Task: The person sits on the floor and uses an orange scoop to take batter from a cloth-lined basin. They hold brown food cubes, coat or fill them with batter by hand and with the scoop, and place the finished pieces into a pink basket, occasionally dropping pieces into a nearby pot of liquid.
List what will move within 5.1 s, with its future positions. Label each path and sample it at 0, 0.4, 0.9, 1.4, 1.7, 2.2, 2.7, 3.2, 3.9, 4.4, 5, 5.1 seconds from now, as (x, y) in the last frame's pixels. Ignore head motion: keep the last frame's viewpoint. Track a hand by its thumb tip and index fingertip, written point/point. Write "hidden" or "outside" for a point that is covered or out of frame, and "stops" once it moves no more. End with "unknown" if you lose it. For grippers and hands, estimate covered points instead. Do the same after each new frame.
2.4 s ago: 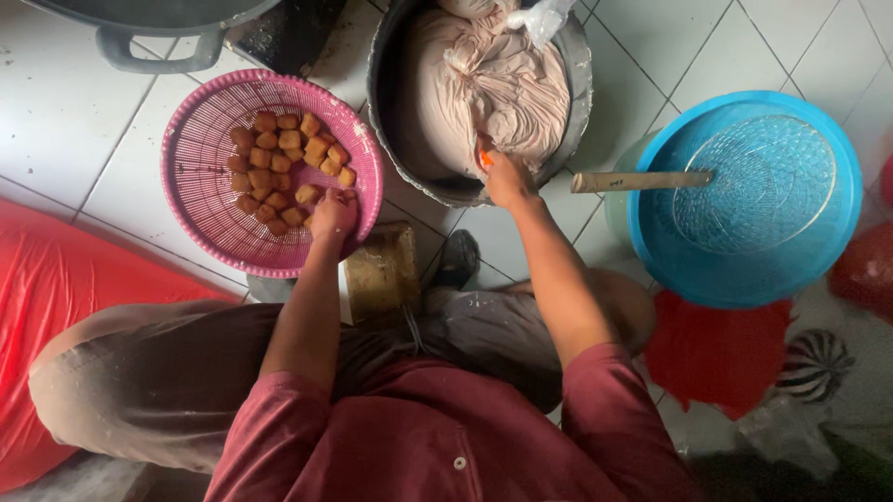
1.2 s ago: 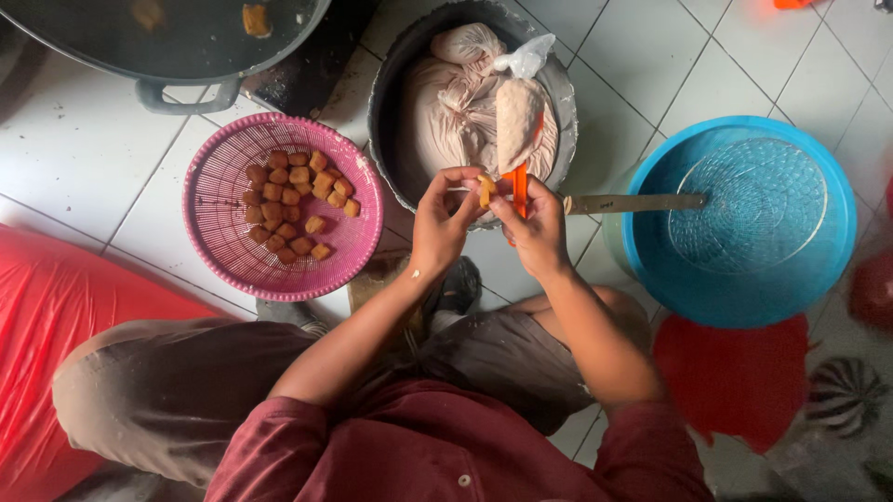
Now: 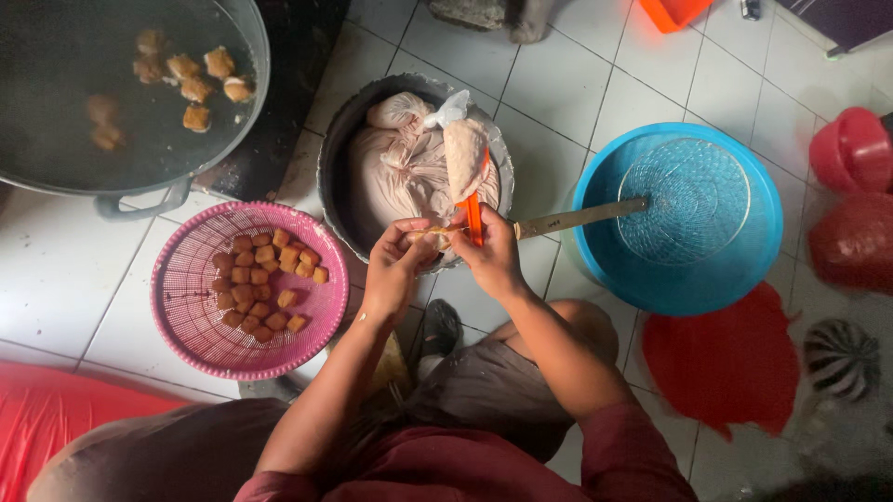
orange plastic scoop: (470, 190) (466, 201) (464, 203) (410, 238) (432, 227) (439, 224) (427, 224) (456, 212) (500, 197) (473, 207) (458, 207) (456, 210)
brown fried tofu cube: (440, 233) (433, 252) (430, 249) (372, 240) (377, 232) (382, 223) (266, 175) hidden hidden hidden hidden hidden
left hand: (427, 235)/(427, 222) (429, 250)/(439, 239) (412, 242)/(423, 245) (365, 230)/(372, 226) (361, 251)/(362, 200) (394, 242)/(350, 189) (265, 147)/(278, 154) (297, 240)/(271, 241) (285, 280)/(274, 279) (438, 237)/(436, 226) (423, 253)/(431, 243) (422, 249)/(429, 245)
right hand: (451, 234)/(456, 224) (446, 243)/(451, 232) (442, 243)/(445, 232) (438, 253)/(430, 262) (450, 244)/(452, 235) (456, 242)/(464, 228) (444, 240)/(450, 229) (474, 228)/(450, 244) (505, 210)/(486, 219) (436, 254)/(452, 244) (444, 250)/(444, 240) (441, 254)/(445, 239)

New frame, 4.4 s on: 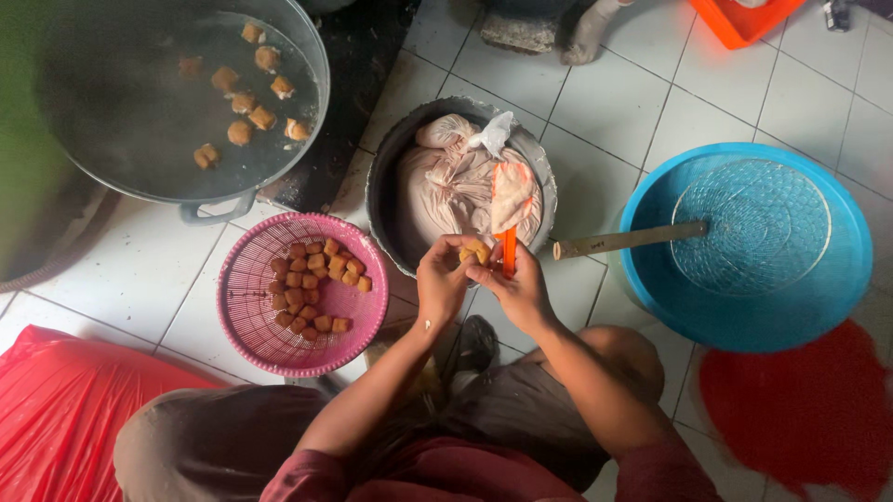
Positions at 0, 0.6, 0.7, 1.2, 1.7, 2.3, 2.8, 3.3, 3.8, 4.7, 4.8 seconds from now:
orange plastic scoop: (511, 223) (497, 223) (494, 226) (507, 226) (478, 240) (489, 232) (478, 232) (495, 224) (494, 258) (474, 218) (489, 198)
brown fried tofu cube: (474, 255) (461, 264) (464, 266) (480, 274) (453, 238) (442, 235) (362, 210) (275, 145) hidden hidden hidden
left hand: (476, 253)/(475, 241) (460, 267)/(469, 257) (459, 263)/(466, 259) (463, 263)/(466, 267) (445, 244)/(447, 244) (450, 255)/(407, 199) (372, 211)/(340, 187) (284, 144)/(247, 122) (360, 309)/(333, 291) (343, 292)/(335, 298) (333, 263)/(328, 263)
right hand: (472, 269)/(489, 260) (481, 265)/(482, 255) (477, 269)/(482, 254) (490, 258)/(489, 251) (495, 258)/(477, 273) (498, 254)/(503, 247) (494, 254)/(498, 249) (500, 251)/(489, 253) (505, 267)/(501, 258) (478, 228)/(470, 228) (490, 215)/(484, 217)

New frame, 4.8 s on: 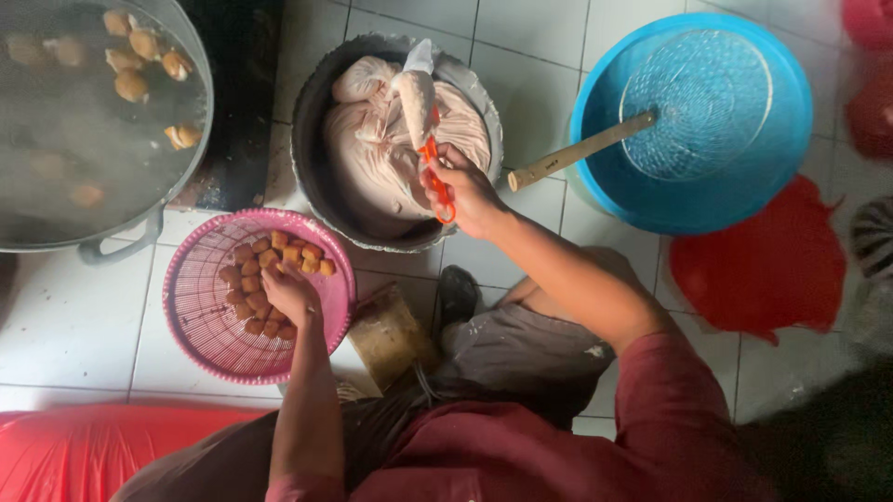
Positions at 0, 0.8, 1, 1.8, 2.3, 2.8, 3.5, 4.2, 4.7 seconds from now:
orange plastic scoop: (426, 141) (392, 151) (407, 124) (428, 155) (432, 130) (429, 132) (434, 139) (434, 121) (432, 133)
brown fried tofu cube: hidden (374, 189) (392, 178) (355, 159) (373, 149) (323, 162) (236, 143) hidden hidden
left hand: (282, 255)/(276, 256) (377, 190)/(369, 180) (370, 186)/(377, 185) (358, 152)/(359, 163) (388, 182)/(348, 118) (342, 175)/(315, 149) (250, 146)/(222, 142) (320, 267)/(304, 260) (328, 245)/(319, 256)
right hand: (432, 161)/(426, 163) (394, 200)/(389, 182) (405, 163)/(400, 155) (449, 165)/(433, 190) (453, 151)/(455, 137) (448, 152)/(451, 136) (452, 145)/(437, 167) (455, 131)/(438, 159) (449, 136)/(434, 165)

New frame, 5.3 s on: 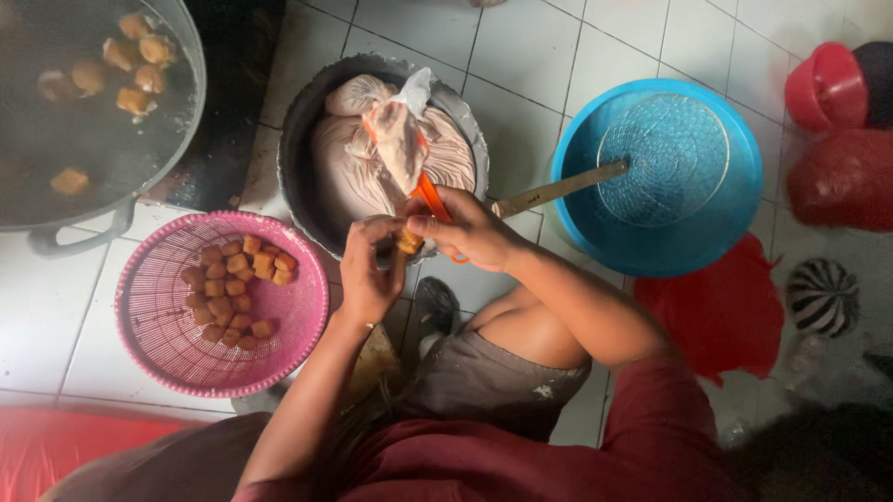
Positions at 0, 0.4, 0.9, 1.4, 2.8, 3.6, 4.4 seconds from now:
orange plastic scoop: (416, 176) (420, 185) (439, 164) (436, 166) (417, 171) (385, 215) (418, 179)
brown fried tofu cube: (410, 240) (416, 234) (424, 225) (393, 227) (368, 196) (315, 219) hidden
left hand: (401, 244)/(393, 226) (415, 256)/(414, 238) (424, 237)/(418, 219) (388, 210)/(388, 208) (377, 216)/(352, 188) (324, 220)/(305, 209) (129, 134)/(130, 110)
right hand: (416, 225)/(410, 217) (424, 252)/(415, 229) (435, 219)/(429, 215) (416, 237)/(425, 214) (435, 193)/(439, 180) (416, 227)/(415, 228) (438, 188)/(419, 217)

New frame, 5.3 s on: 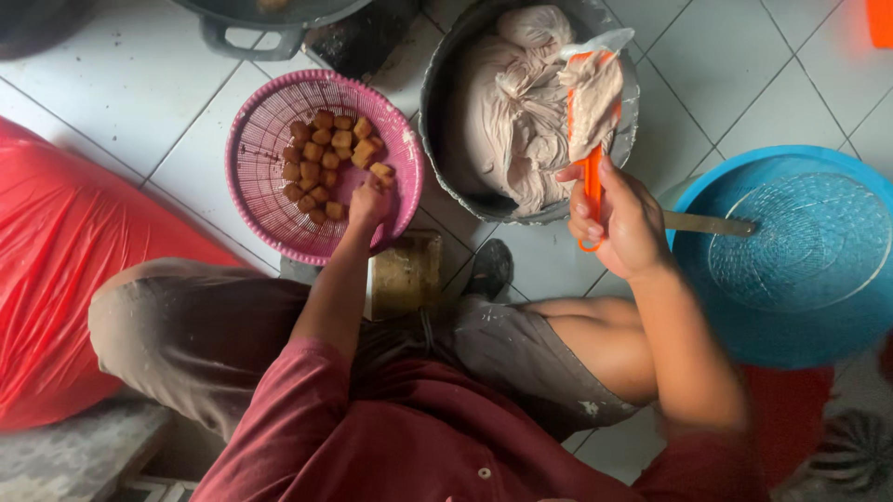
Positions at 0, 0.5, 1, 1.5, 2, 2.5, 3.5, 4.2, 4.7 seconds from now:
orange plastic scoop: (592, 142) (614, 118) (617, 124) (585, 153) (584, 145) (614, 151) (595, 144) (546, 150) (589, 144)
brown fried tofu cube: hidden (567, 161) (552, 167) (521, 127) (549, 120) (521, 161) (516, 131) (455, 68) hidden
left hand: (393, 172)/(378, 163) (557, 180)/(565, 162) (553, 173)/(553, 151) (530, 128)/(530, 128) (521, 153)/(504, 83) (547, 195)/(550, 92) (528, 150)/(530, 97) (463, 90)/(451, 76) outside
right hand: (611, 161)/(565, 178) (575, 170)/(582, 160) (573, 174)/(575, 168) (599, 169)/(554, 189) (587, 171)/(574, 163) (616, 177)/(626, 170) (605, 172)/(626, 164) (566, 176)/(547, 187) (600, 161)/(570, 173)

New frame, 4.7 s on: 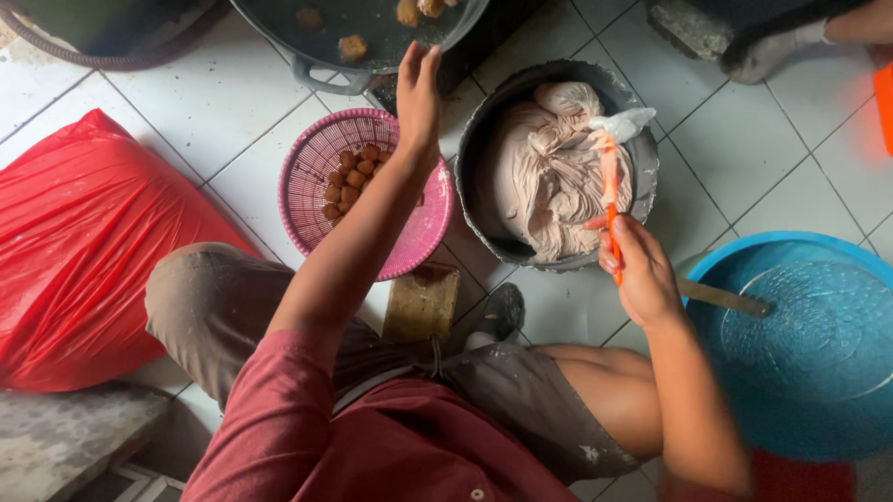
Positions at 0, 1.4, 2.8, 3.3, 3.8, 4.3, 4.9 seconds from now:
orange plastic scoop: (611, 202) (575, 232) (610, 204) (617, 195) (632, 193) (583, 216) (584, 191)
brown fried tofu cube: hidden (416, 182) (547, 180) (565, 184) (569, 179) (542, 176) (433, 86)
left hand: (432, 45)/(415, 36) (422, 173)/(421, 168) (537, 176)/(539, 174) (553, 188)/(546, 131) (567, 211)/(563, 137) (529, 191)/(542, 156) (447, 79)/(447, 79)
right hand: (620, 218)/(591, 226) (586, 235)/(568, 244) (622, 225)/(584, 238) (623, 215)/(627, 212) (636, 222)/(651, 211) (600, 243)/(613, 230) (601, 220)/(582, 227)

